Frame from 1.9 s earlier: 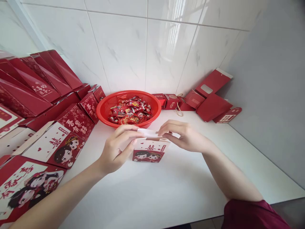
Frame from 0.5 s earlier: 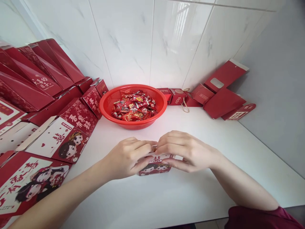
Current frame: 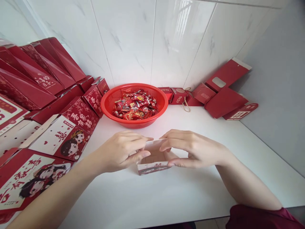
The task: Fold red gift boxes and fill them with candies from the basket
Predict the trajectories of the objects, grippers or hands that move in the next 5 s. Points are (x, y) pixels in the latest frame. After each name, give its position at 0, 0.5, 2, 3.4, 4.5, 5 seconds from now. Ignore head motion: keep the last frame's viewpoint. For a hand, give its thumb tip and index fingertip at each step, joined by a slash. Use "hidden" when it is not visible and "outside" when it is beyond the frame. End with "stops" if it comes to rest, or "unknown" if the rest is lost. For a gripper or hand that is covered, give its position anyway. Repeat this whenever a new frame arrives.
red and white gift box with cartoon couple: (154, 159) (157, 163) (146, 143) stops
left hand: (148, 154)/(142, 156) (145, 165)/(143, 166) (140, 138)/(139, 138) (139, 138)/(140, 137) (130, 139)/(140, 138) (126, 141)/(140, 138)
right hand: (171, 164)/(163, 155) (181, 183)/(181, 165) (151, 142)/(150, 127) (145, 99)/(146, 98) (151, 98)/(148, 88) (143, 118)/(138, 112)

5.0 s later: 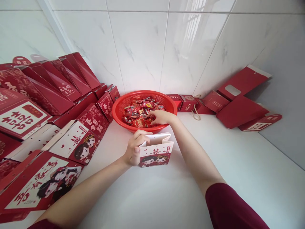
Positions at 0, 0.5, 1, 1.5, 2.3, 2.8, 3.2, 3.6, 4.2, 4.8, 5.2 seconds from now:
dark red candy with white label: hidden hidden hidden hidden hidden (145, 106) (144, 108) (154, 111) (152, 109) (153, 110) (157, 119)
red candy packet with gold print: hidden hidden (155, 117) (158, 102) (159, 116) (159, 116) (159, 116) hidden hidden hidden hidden
left hand: (136, 150)/(149, 147) (139, 148)/(149, 146) (140, 148)/(149, 147) (143, 137)/(153, 136) (139, 119)/(134, 119) (141, 118)/(140, 117) (139, 106)/(139, 108) (151, 110)/(148, 113) (151, 114)/(152, 116) (152, 114)/(151, 115) (150, 128)/(149, 125)
right hand: (152, 124)/(147, 119) (152, 121)/(150, 120) (154, 113)/(154, 114) (162, 98)/(163, 98) (172, 103)/(170, 105) (170, 106)/(168, 107) (166, 107)/(165, 108) (155, 115)/(154, 117) (156, 116)/(153, 116) (153, 116)/(152, 116) (162, 120)/(159, 115)

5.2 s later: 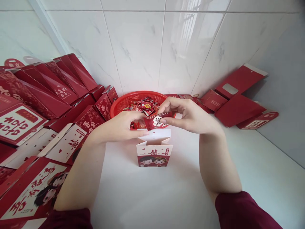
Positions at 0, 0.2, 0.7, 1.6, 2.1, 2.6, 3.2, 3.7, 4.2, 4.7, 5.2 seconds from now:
red and white gift box with cartoon couple: (154, 151) (154, 151) (154, 151) (154, 151) (154, 151) (154, 151) (154, 151) (154, 151) (154, 151) (154, 152) (156, 157)
dark red candy with white label: (157, 120) (159, 138) hidden hidden hidden hidden hidden hidden hidden hidden hidden
small red wrapped candy: hidden hidden hidden (153, 120) (159, 107) hidden hidden hidden hidden hidden hidden
red candy with white dots: hidden hidden hidden hidden hidden hidden (139, 109) (145, 111) (186, 109) (178, 117) (173, 131)
left hand: (150, 130)/(149, 127) (139, 127)/(142, 125) (127, 114)/(128, 115) (141, 116)/(139, 109) (145, 116)/(153, 106) (139, 102)/(140, 103) (141, 115)/(137, 112) (142, 116)/(141, 113) (145, 127)/(154, 121) (150, 136)/(156, 139) (153, 167)/(166, 153)
right hand: (162, 121)/(159, 116) (161, 132)/(155, 131) (161, 122)/(157, 123) (151, 119)/(151, 120) (156, 112)/(158, 109) (158, 130)/(157, 135) (164, 114)/(163, 120) (160, 112)/(158, 117) (188, 116)/(185, 104) (184, 121)/(179, 109) (179, 135)/(172, 127)

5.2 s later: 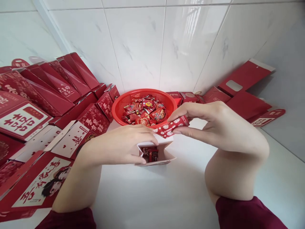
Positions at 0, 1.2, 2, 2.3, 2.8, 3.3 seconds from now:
red and white gift box with cartoon couple: (155, 153) (156, 160) (153, 152) (153, 151) (144, 148) (142, 149)
red candy with white dots: (171, 127) (157, 150) hidden hidden hidden hidden
left hand: (151, 162)/(164, 149) (148, 166)/(158, 149) (152, 138)/(154, 124) (150, 150)/(149, 134) unknown
right hand: (176, 131)/(169, 123) (162, 150)/(158, 152) (162, 139)/(152, 124) (165, 141)/(159, 133) (151, 136)/(153, 141) (147, 138)/(155, 142)

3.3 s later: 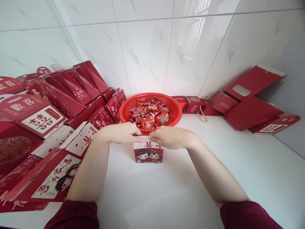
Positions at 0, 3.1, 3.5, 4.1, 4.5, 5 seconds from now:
red and white gift box with cartoon couple: (148, 150) hidden (114, 80) stops
plain red gift box with oval window: (252, 113) (252, 113) (252, 113) (252, 113) (252, 113) (246, 110)
right hand: (153, 139)/(161, 144) (206, 98)/(199, 104) (206, 98)/(199, 104) (208, 96)/(200, 103) (239, 88)/(229, 89) (257, 107)/(257, 105)

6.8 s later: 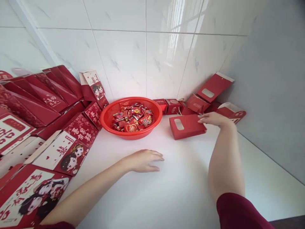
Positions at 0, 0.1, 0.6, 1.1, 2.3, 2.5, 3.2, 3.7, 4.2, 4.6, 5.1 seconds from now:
plain red gift box with oval window: (187, 126) (193, 130) (140, 157) (134, 154) (136, 158) (136, 158) (135, 156) (132, 157) stops
left hand: (161, 170)/(167, 160) (157, 161)/(162, 154) (133, 147)/(134, 135) (125, 137)/(130, 134) (133, 140)/(122, 148) (133, 140)/(134, 143) (121, 144)/(137, 139) (123, 141)/(137, 140) (122, 145)/(137, 143) stops
right hand: (199, 122)/(200, 118) (201, 120)/(200, 117) (154, 146)/(152, 150) (151, 161)/(148, 160) (142, 140)/(137, 145) (141, 139)/(139, 145) (155, 137)/(152, 149) (160, 136)/(150, 145) (146, 116)/(142, 120) (137, 123)/(131, 123) (135, 132)/(136, 131)

